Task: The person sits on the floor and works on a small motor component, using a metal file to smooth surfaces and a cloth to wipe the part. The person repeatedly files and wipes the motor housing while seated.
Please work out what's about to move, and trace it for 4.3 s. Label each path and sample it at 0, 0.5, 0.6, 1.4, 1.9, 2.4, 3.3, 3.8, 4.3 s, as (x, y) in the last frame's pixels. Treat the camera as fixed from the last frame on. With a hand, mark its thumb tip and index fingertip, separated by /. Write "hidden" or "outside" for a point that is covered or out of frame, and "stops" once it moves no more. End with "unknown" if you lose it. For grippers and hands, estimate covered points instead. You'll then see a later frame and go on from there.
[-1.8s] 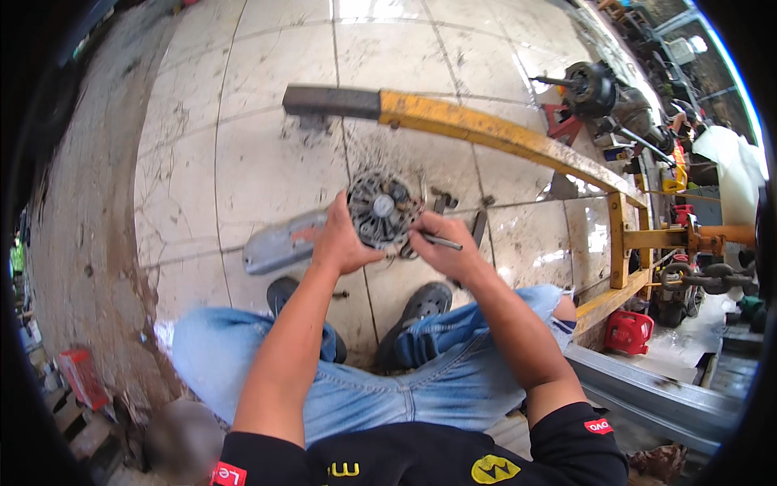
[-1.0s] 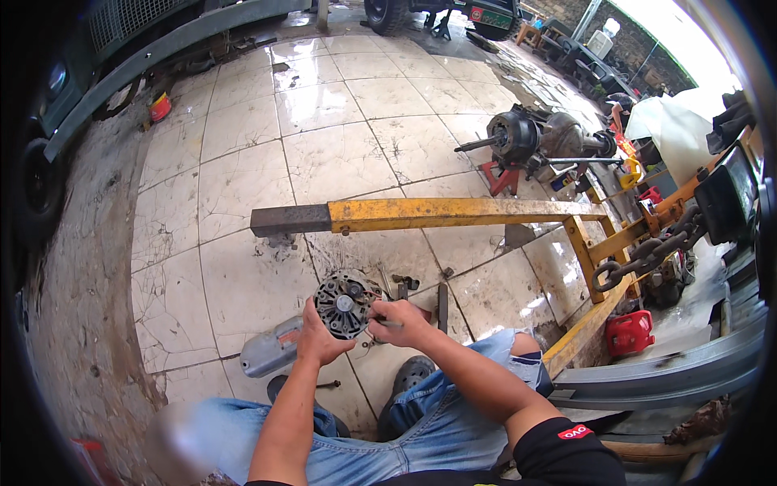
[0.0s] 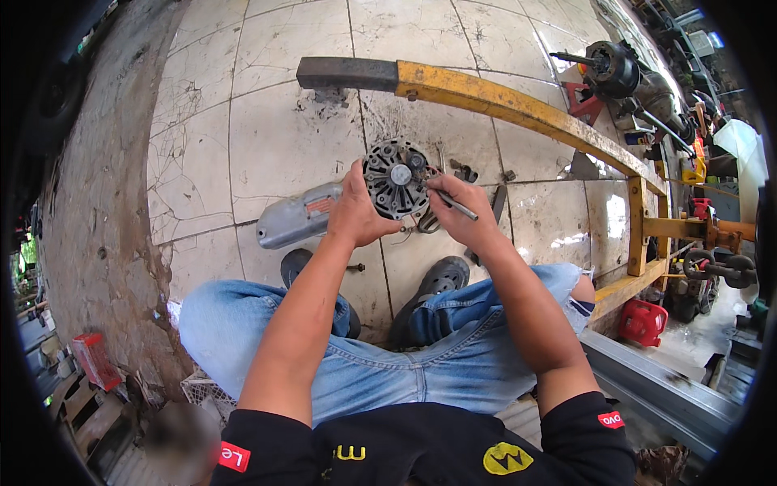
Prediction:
slim gray metal hand tool: (453, 203) (454, 206) (454, 210) (460, 205) (481, 197) (463, 208) (454, 238) (450, 232) (458, 219)
right hand: (429, 199)/(429, 191) (430, 195)/(431, 190) (428, 205)/(426, 199) (433, 196)/(430, 187) (453, 192)/(449, 187) (440, 196)/(435, 188) (432, 223)/(434, 215) (434, 215)/(435, 210) (437, 211)/(438, 203)

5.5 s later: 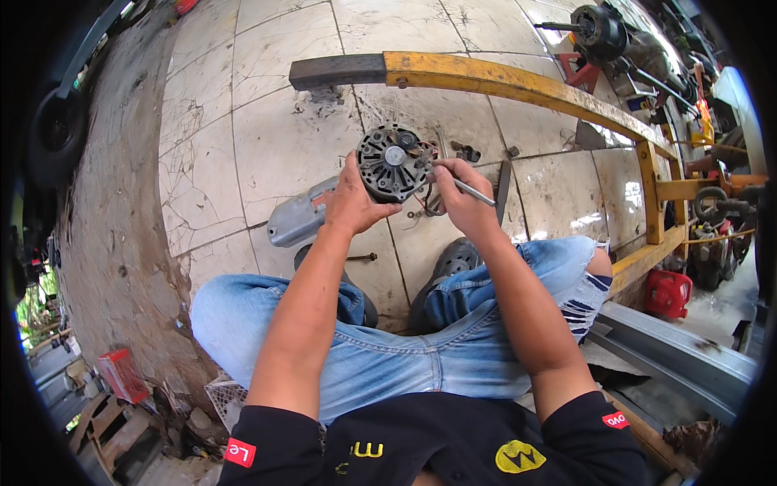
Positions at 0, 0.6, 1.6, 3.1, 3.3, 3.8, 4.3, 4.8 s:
slim gray metal hand tool: (467, 190) (450, 190) (439, 182) (450, 189) (453, 192) (441, 202) (448, 199) (452, 197)
right hand: (437, 169)/(434, 164) (422, 170)/(419, 172) (417, 170)/(414, 171) (427, 173)/(424, 169) (424, 177)/(421, 172) (417, 192)/(418, 183) (422, 190)/(420, 182) (427, 193)/(424, 186)

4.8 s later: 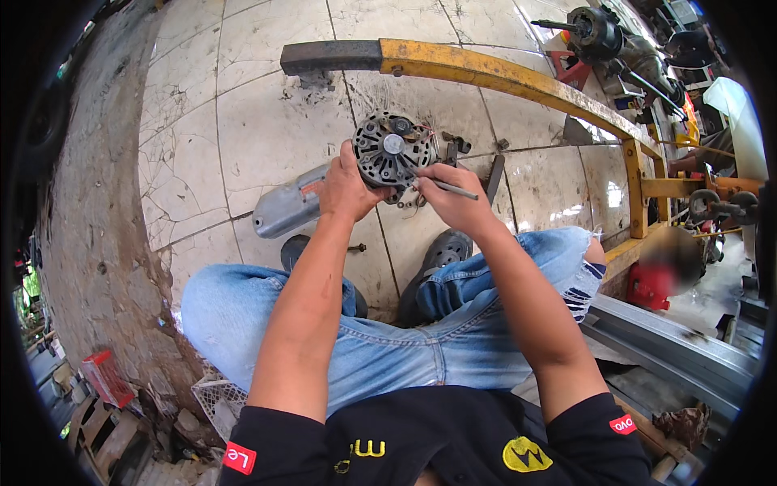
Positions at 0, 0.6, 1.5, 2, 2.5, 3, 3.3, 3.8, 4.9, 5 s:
slim gray metal hand tool: (449, 187) (515, 159) (511, 179) (449, 168) (466, 161) (454, 160) (454, 159) (466, 161) (463, 183) (466, 181)
left hand: (391, 192)/(351, 144) (348, 161)/(331, 138) (364, 158)/(337, 138) (368, 152)/(342, 131) (368, 151)/(344, 134) stops
right hand: (424, 182)/(420, 175) (504, 142)/(491, 137) (482, 162)/(475, 159) (423, 158)/(422, 158) (431, 157)/(432, 156) (427, 159)/(429, 158) (427, 159)/(429, 156) (436, 161)/(438, 159) (436, 170)/(435, 167) (437, 173)/(436, 167)

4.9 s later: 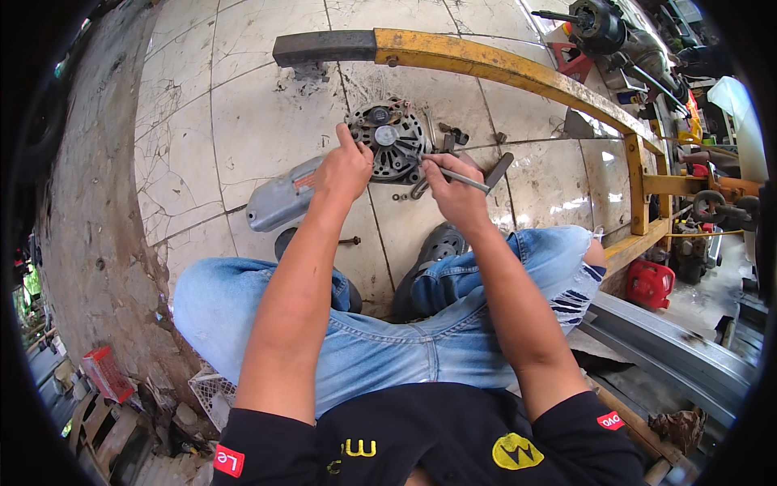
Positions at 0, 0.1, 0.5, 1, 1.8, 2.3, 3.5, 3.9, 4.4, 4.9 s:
slim gray metal hand tool: (459, 177) (463, 175) (433, 181) (429, 188) (453, 180) (456, 172) (463, 174) (458, 177) (452, 204) (458, 188)
right hand: (431, 164)/(430, 160) (432, 166)/(431, 160) (412, 170)/(410, 161) (410, 167)/(407, 160) (429, 173)/(426, 163) (425, 163)/(423, 157) (429, 165)/(430, 160) (424, 165)/(426, 158) (430, 186)/(433, 183) (436, 171)/(440, 165)

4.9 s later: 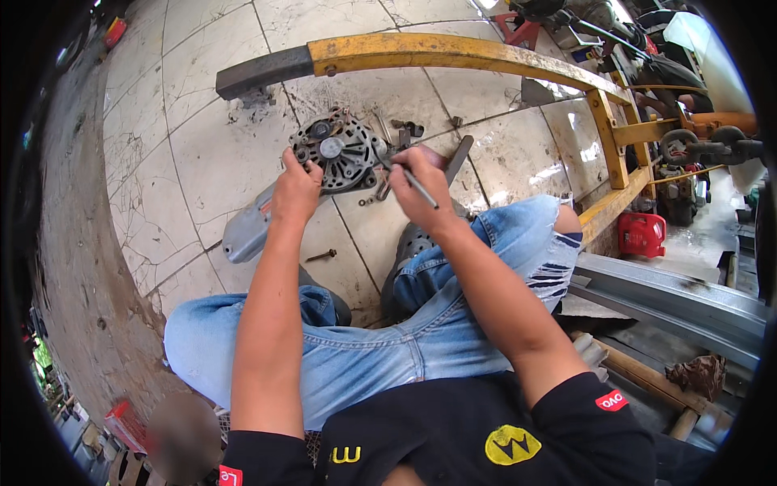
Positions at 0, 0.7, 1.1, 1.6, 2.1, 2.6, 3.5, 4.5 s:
slim gray metal hand tool: (415, 183) (396, 186) (390, 147) (380, 175) (390, 158) (372, 197) (396, 176) (381, 195)
right hand: (389, 171)/(393, 164) (415, 161)/(398, 150) (399, 158)/(388, 143) (399, 181)/(385, 171) (399, 174)/(384, 167) (385, 200)/(370, 187) (387, 189)/(379, 171) (382, 199)/(372, 182)

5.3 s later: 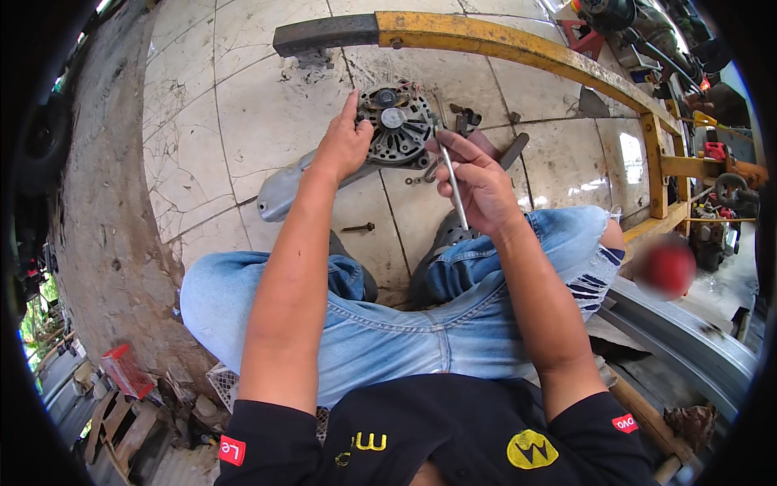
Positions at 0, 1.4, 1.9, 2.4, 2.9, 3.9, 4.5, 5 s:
slim gray metal hand tool: (454, 186) (440, 165) (448, 159) (443, 164) (445, 157) (466, 146) (447, 158) (454, 160)
left hand: (365, 120)/(349, 92) (369, 128)/(341, 111) (364, 128)/(336, 104) (369, 130)/(344, 113) (368, 129)/(342, 110) (368, 130)/(344, 111) (382, 134)/(341, 109) (381, 137)/(341, 109)
right hand: (453, 165)/(436, 135) (411, 156)/(407, 147) (412, 154)/(407, 145) (411, 156)/(406, 148) (412, 151)/(408, 143) (430, 142)/(427, 133) stops

